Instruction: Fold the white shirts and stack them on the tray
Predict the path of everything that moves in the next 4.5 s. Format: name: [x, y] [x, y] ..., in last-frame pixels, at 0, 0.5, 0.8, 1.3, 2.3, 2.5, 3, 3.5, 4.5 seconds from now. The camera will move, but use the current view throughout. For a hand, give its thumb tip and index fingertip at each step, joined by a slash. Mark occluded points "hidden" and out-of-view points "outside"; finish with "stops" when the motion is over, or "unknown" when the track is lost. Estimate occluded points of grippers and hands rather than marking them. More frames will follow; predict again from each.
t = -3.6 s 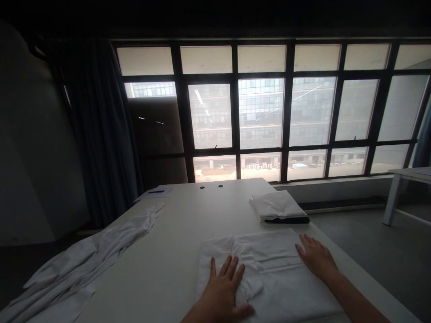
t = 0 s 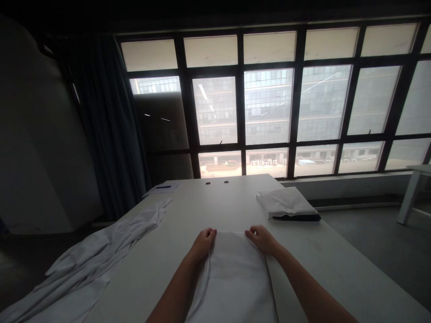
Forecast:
white shirt: [234, 278] [237, 282] [238, 282] [239, 282] [240, 285] [238, 284] [237, 280] [240, 271] [238, 260]
left hand: [217, 230]/[215, 239] [221, 236]/[220, 242] [221, 236]/[219, 242] [222, 236]/[219, 243] [221, 239]/[219, 242] [219, 240]/[218, 241] [220, 238]/[220, 233] [203, 266]/[214, 262] [225, 291]/[242, 279]
right hand: [246, 232]/[250, 238] [250, 238]/[256, 246] [255, 239]/[258, 248] [258, 236]/[260, 243] [239, 265]/[237, 246] [238, 275]/[236, 253] [231, 268]/[229, 248] [235, 256]/[231, 241] [280, 300]/[263, 287]

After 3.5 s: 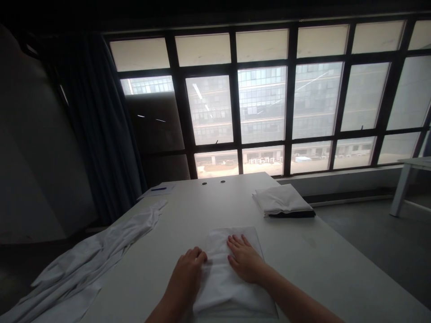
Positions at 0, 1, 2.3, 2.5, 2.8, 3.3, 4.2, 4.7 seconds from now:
white shirt: [234, 272] [232, 260] [235, 264] [235, 263] [236, 262] [235, 264] [237, 275] [235, 281]
left hand: [196, 269]/[207, 264] [219, 293]/[236, 280] [215, 316]/[215, 316] outside/[220, 308] [234, 305]/[237, 295] [227, 298]/[232, 267] [208, 262]/[208, 263] [208, 259]/[206, 268]
right hand: [229, 257]/[226, 241] [274, 299]/[257, 287] [277, 310]/[244, 283] [278, 315]/[244, 289] [260, 313]/[244, 290] [261, 321]/[245, 299] outside/[233, 322] outside/[231, 287]

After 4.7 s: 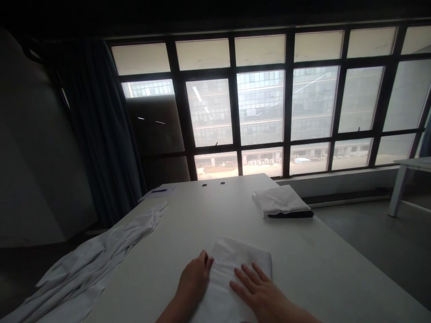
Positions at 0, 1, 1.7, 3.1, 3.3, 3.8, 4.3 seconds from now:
white shirt: [236, 278] [232, 268] [238, 269] [237, 283] [238, 292] [248, 284] [246, 228]
left hand: [210, 258]/[208, 266] [209, 281]/[213, 259] [221, 297]/[216, 263] [215, 250]/[215, 250] [223, 264]/[218, 269] [212, 239]/[211, 243] [200, 230]/[200, 230]
right hand: outside/[232, 284] [258, 285]/[263, 278] [243, 289]/[244, 258] [258, 252]/[258, 250] [250, 273]/[256, 270] [254, 263]/[255, 256] [259, 246]/[251, 243]

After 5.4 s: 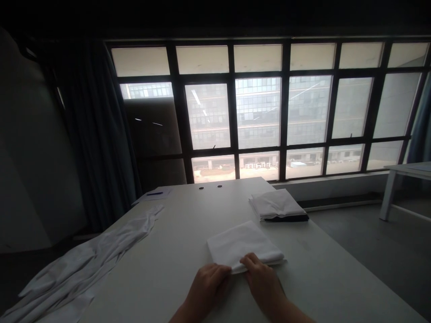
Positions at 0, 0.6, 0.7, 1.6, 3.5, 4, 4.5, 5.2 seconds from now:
white shirt: [243, 246] [277, 230] [274, 205] [274, 199] [276, 202] stops
white shirt: [81, 269] [81, 269] [81, 269] [81, 269] hidden [194, 267] [210, 271] [202, 272]
right hand: [251, 272]/[240, 263] [273, 200]/[270, 198] [274, 184]/[271, 182] [278, 210]/[275, 206] [232, 257]/[229, 245] [241, 245]/[234, 236] [234, 264]/[234, 247] [234, 245]/[233, 249]

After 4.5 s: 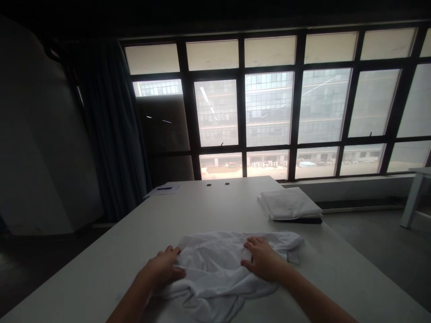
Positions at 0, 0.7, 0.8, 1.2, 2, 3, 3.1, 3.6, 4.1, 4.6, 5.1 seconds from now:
white shirt: [219, 267] [211, 268] [214, 268] [211, 269] [229, 275] [213, 284] [216, 287] [224, 286] [225, 280] [227, 291] [235, 290]
left hand: [181, 274]/[181, 252] [193, 252]/[191, 229] [196, 269]/[202, 238] [174, 227]/[177, 231] [194, 286]/[196, 278] [174, 239]/[173, 256] [177, 246]/[174, 269] [196, 269]/[195, 252] [200, 245]/[198, 252] [197, 285]/[199, 270] [215, 303]/[219, 272]
right hand: [244, 262]/[244, 246] [245, 244]/[244, 247] [248, 234]/[245, 236] [263, 221]/[261, 224] [269, 253]/[269, 255] unknown

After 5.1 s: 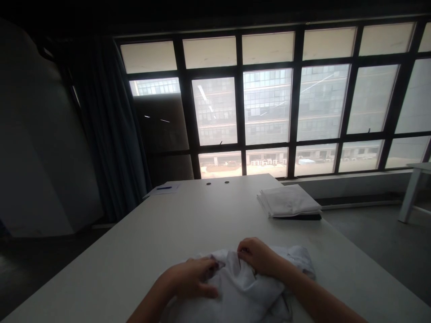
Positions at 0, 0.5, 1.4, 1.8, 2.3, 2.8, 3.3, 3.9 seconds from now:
white shirt: [236, 287] [245, 269] [225, 282] [213, 281] [204, 254] [190, 247] [191, 245] [194, 242]
left hand: [216, 300]/[220, 269] [209, 303]/[215, 294] [179, 259]/[183, 255] [165, 250]/[166, 249] [186, 266]/[189, 243] [210, 267]/[209, 244] [238, 299]/[234, 276] [223, 261]/[224, 257]
right hand: [241, 256]/[240, 259] [279, 201]/[274, 202] [257, 239]/[251, 231] [246, 266]/[239, 257] [243, 237]/[238, 226] [249, 265]/[247, 246] [260, 243]/[255, 240] [245, 254]/[243, 255]

